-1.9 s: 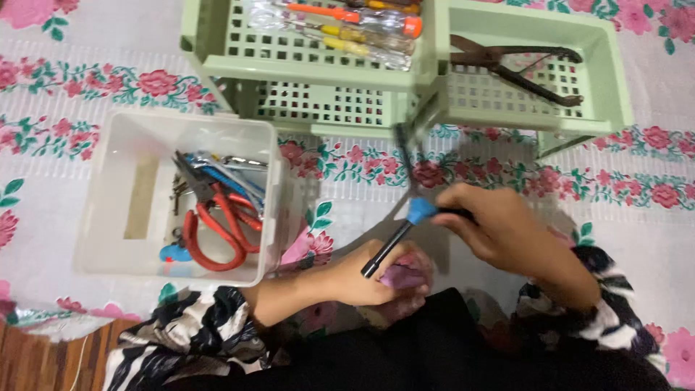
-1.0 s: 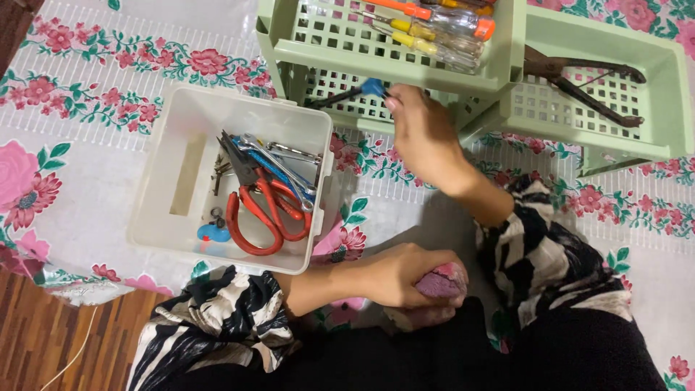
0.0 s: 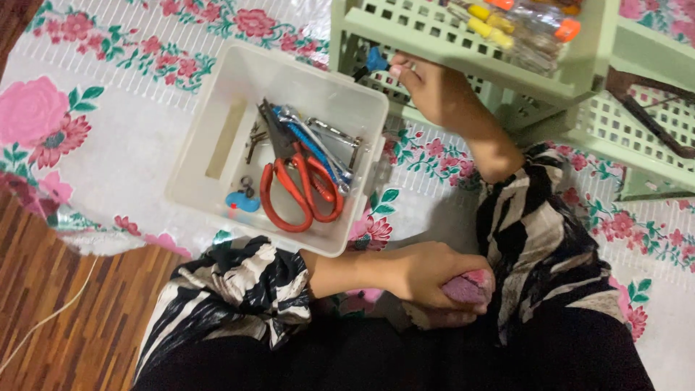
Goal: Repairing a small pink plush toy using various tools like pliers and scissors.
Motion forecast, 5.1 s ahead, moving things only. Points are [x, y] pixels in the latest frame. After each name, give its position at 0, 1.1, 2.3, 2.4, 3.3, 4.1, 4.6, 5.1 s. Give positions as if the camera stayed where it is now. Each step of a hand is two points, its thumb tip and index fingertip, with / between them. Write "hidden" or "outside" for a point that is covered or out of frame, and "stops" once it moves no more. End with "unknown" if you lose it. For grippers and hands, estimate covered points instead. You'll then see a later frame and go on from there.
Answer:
black Y-shaped socket wrench with blue hub: [376, 60] [376, 75] stops
pink patterned plush cloth: [468, 287] [453, 247] [453, 248] [454, 247] [461, 229] [439, 244] [431, 234] [449, 212]
large red-handled scissors: [291, 154] [278, 154] [283, 145] [289, 146] [568, 151] [494, 205] [486, 211] [443, 236]
left hand: [473, 313]/[483, 289] [462, 258]/[467, 229] [466, 268]/[464, 236] [466, 269]/[465, 234] [462, 228]/[471, 203] [465, 241]/[462, 210] [453, 223]/[446, 196] [457, 281]/[425, 162]
right hand: [394, 71]/[397, 64] [274, 193]/[327, 183] [280, 162]/[326, 186] [283, 163]/[336, 195] [686, 249]/[657, 251] [533, 249]/[497, 241] [481, 248]/[494, 225] [445, 242]/[460, 227]

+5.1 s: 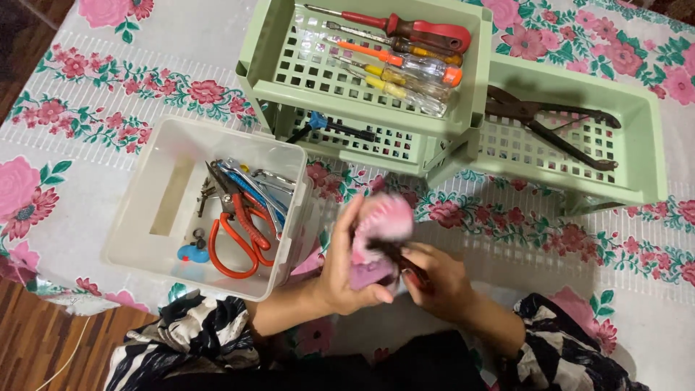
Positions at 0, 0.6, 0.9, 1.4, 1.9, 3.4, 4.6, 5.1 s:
pink patterned plush cloth: [378, 239] [379, 253] [378, 248] [374, 257] [380, 262] [387, 246] [406, 242] [384, 224]
large red-handled scissors: [400, 261] [399, 257] [398, 249] [394, 257] [398, 264] [416, 266] [422, 259] [410, 257]
left hand: [388, 303]/[355, 196] [385, 244]/[378, 222] [374, 229]/[376, 218] [360, 217]/[376, 214] [378, 226]/[389, 225] [418, 285]/[395, 246] [422, 285]/[432, 259] [393, 253]/[401, 232]
right hand: [405, 267]/[412, 251] [395, 280]/[417, 244] [398, 272]/[424, 244] [480, 246]/[454, 222] [441, 248]/[400, 287] [445, 241]/[411, 263] [442, 246]/[407, 246] [446, 247]/[407, 259]

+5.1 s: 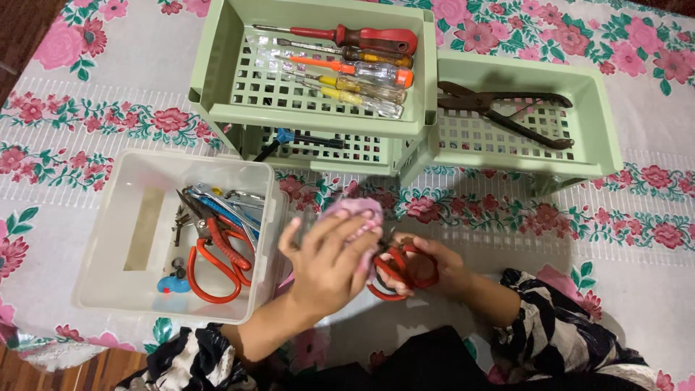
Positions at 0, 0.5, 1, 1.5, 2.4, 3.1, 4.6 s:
pink patterned plush cloth: [356, 223] [356, 242] [356, 245] [379, 225] [367, 227] [365, 223] [363, 222]
large red-handled scissors: [389, 252] [384, 265] [383, 263] [392, 252] [406, 236] [457, 214] [496, 119]
left hand: [369, 249]/[373, 228] [357, 248]/[351, 222] [350, 251]/[335, 226] [400, 273]/[418, 253] [368, 262]/[387, 239] [361, 262]/[393, 231] [368, 269]/[397, 235]
right hand: [422, 237]/[386, 254] [413, 251]/[379, 269] [413, 240]/[386, 276] [428, 233]/[398, 231] [421, 237]/[394, 232] [496, 246]/[462, 210] [507, 144]/[508, 120]

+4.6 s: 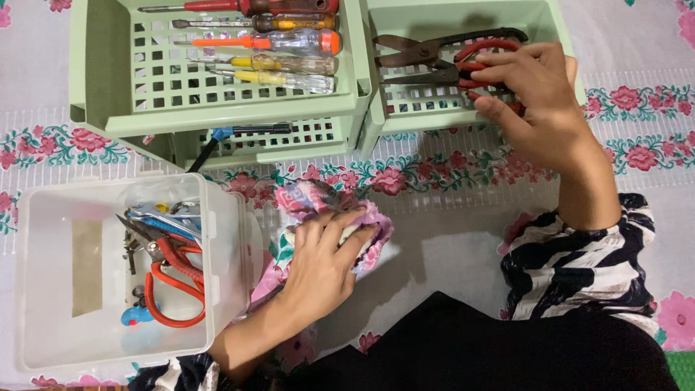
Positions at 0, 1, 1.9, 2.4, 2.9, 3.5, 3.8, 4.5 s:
pink patterned plush cloth: [331, 217] [327, 213] [368, 236] [366, 244] [341, 231] [307, 214] [305, 224] [313, 231]
large red-handled scissors: [462, 75] [424, 107] stops
silver combination wrench: [168, 220] hidden hidden hidden [144, 244] [346, 209] [344, 233] [349, 246]
left hand: [346, 266]/[370, 226] [336, 249]/[346, 211] [359, 240]/[356, 213] [363, 249]/[359, 217] [359, 240]/[354, 222] [310, 246]/[321, 209] [315, 223]/[321, 206] [330, 234]/[337, 226]
right hand: [478, 104]/[476, 75] [440, 176]/[442, 147] [204, 253]/[174, 244] [221, 235]/[192, 207] [192, 246]/[178, 223] [378, 226]/[376, 214] [359, 248]/[357, 232] [360, 260]/[360, 255]

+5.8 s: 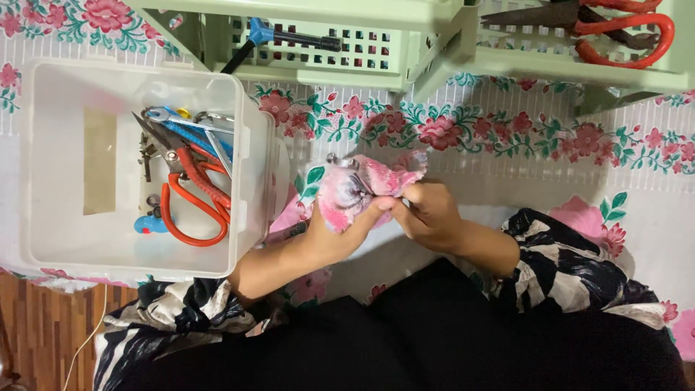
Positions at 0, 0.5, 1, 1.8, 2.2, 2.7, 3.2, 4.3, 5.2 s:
pink patterned plush cloth: [362, 187] [376, 210] [383, 207] [384, 212] [404, 252] [400, 259] [400, 258] [398, 253] [394, 250]
silver combination wrench: [375, 187] [406, 213] [422, 212] [465, 173] [322, 74] hidden hidden hidden hidden
left hand: [389, 201]/[385, 188] [403, 237]/[405, 198] [412, 249]/[404, 220] [411, 252]/[408, 204] [397, 276]/[408, 229] [393, 292]/[396, 243] [388, 294]/[403, 240] [390, 288]/[389, 237] [385, 279]/[393, 233]
right hand: [391, 201]/[408, 207] [441, 195]/[487, 137] [477, 210]/[441, 196] [515, 178]/[513, 163] [366, 80]/[363, 77] outside outside outside [259, 58]/[279, 48]

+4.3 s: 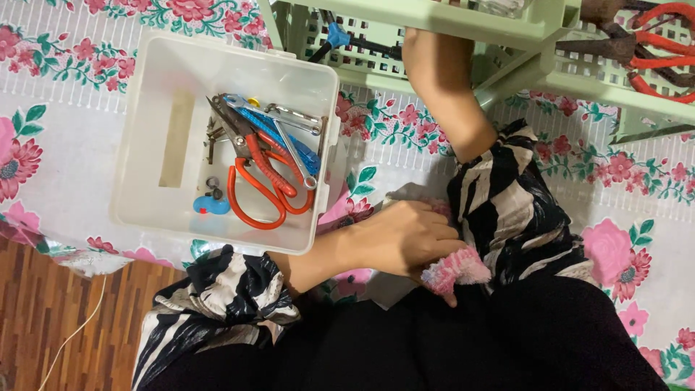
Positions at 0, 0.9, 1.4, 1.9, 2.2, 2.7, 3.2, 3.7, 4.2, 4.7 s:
pink patterned plush cloth: [455, 270] [451, 268] [453, 269] [458, 271] [461, 273] [465, 226] [431, 155] [412, 168] [423, 181] [432, 188]
silver combination wrench: [292, 150] [292, 150] [296, 155] [300, 160] [283, 143] [450, 185] [456, 179] [429, 192] [440, 198] [427, 179]
left hand: [447, 305]/[446, 255] [440, 295]/[450, 251] [435, 284]/[447, 250] [439, 288]/[456, 252] [442, 291]/[463, 251] [470, 267]/[484, 231] [423, 179]/[438, 176] [413, 165]/[422, 156] [442, 186]/[440, 172] [450, 198]/[453, 181]
right hand: [415, 21]/outside [366, 77]/[380, 71] [272, 133]/[265, 111] [301, 161]/[299, 139] [293, 148]/[295, 117] [487, 215]/[510, 168] [462, 200]/[481, 173] [432, 213]/[446, 193] [440, 212]/[454, 193] [440, 211]/[454, 205]

